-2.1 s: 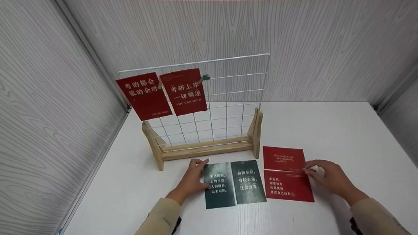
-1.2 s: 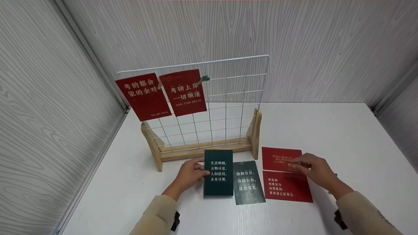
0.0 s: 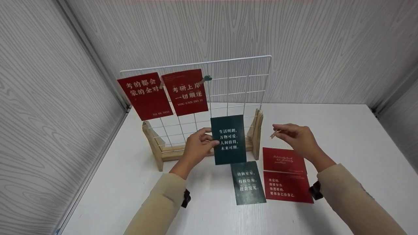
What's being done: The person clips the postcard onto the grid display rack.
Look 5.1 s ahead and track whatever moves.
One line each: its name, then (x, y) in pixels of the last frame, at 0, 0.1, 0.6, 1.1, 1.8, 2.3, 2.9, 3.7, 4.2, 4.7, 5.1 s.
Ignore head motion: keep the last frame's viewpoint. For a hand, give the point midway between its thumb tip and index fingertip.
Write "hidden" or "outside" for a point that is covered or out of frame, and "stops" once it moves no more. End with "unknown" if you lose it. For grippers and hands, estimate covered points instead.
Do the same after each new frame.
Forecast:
dark green postcard with four text lines: (229, 140) (229, 136) (228, 120) (225, 107) (227, 100) (225, 95) (225, 90) stops
wooden clip with orange ornament: (276, 134) (274, 130) (264, 115) (255, 97) (250, 81) (250, 77) (249, 75) stops
left hand: (214, 133) (214, 130) (212, 115) (209, 104) (211, 98) (210, 95) (209, 90) (209, 89) (207, 90) stops
right hand: (271, 129) (270, 125) (263, 112) (255, 93) (250, 77) (251, 73) (250, 70) stops

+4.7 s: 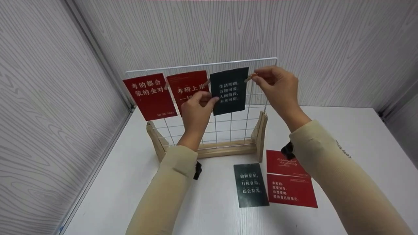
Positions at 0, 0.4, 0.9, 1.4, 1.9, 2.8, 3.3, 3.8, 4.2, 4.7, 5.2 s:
wooden clip with blue ornament: hidden hidden hidden hidden (336, 181) (336, 181) (336, 181) (336, 181) (334, 177) (331, 165) (320, 157)
left hand: (212, 94) (211, 93) (209, 98) (217, 121) (229, 143) (240, 166) (239, 169) (238, 170) (239, 168) (237, 165) (236, 157)
right hand: (251, 72) (253, 72) (261, 77) (280, 101) (299, 127) (323, 161) (330, 174) (331, 179) (329, 175) (325, 164) (314, 154)

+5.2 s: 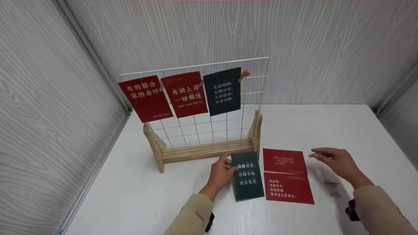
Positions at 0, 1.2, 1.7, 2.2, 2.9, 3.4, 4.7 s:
dark green postcard with three text lines: (248, 176) (255, 141) (259, 127) (261, 113) (263, 101) (261, 97) (259, 92)
wooden clip with blue ornament: (315, 154) (292, 125) (287, 110) (287, 100) (289, 77) (284, 68) (274, 65)
left hand: (233, 156) (241, 122) (245, 108) (247, 96) (247, 84) (247, 80) (246, 76)
right hand: (310, 151) (293, 121) (288, 107) (287, 96) (292, 74) (287, 64) (278, 58)

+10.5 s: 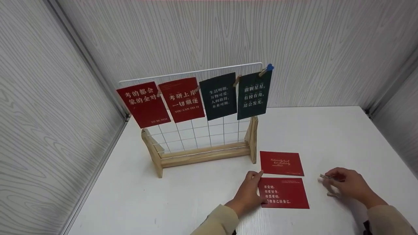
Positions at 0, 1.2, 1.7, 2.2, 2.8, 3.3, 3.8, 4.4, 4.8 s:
red postcard with four Chinese text lines: (283, 193) (256, 186) (240, 178) (222, 168) (201, 154) (188, 147) (185, 141) stops
wooden clip with green ornament: (326, 177) (290, 168) (265, 165) (246, 163) (233, 152) (221, 139) (213, 131) (201, 126) (198, 124)
left hand: (263, 181) (236, 174) (221, 166) (203, 158) (181, 148) (167, 142) (164, 135) stops
right hand: (321, 176) (288, 164) (264, 161) (244, 159) (232, 148) (222, 136) (214, 128) (201, 124) (198, 121)

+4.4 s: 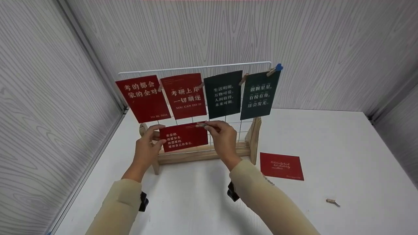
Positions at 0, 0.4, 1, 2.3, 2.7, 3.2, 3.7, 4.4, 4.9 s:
left hand: (163, 130) (163, 128) (163, 127) (161, 128) (173, 136) (196, 146) (222, 155) (255, 167) (266, 174)
right hand: (203, 122) (200, 119) (196, 118) (200, 126) (205, 137) (222, 145) (245, 151) (277, 160) (299, 165)

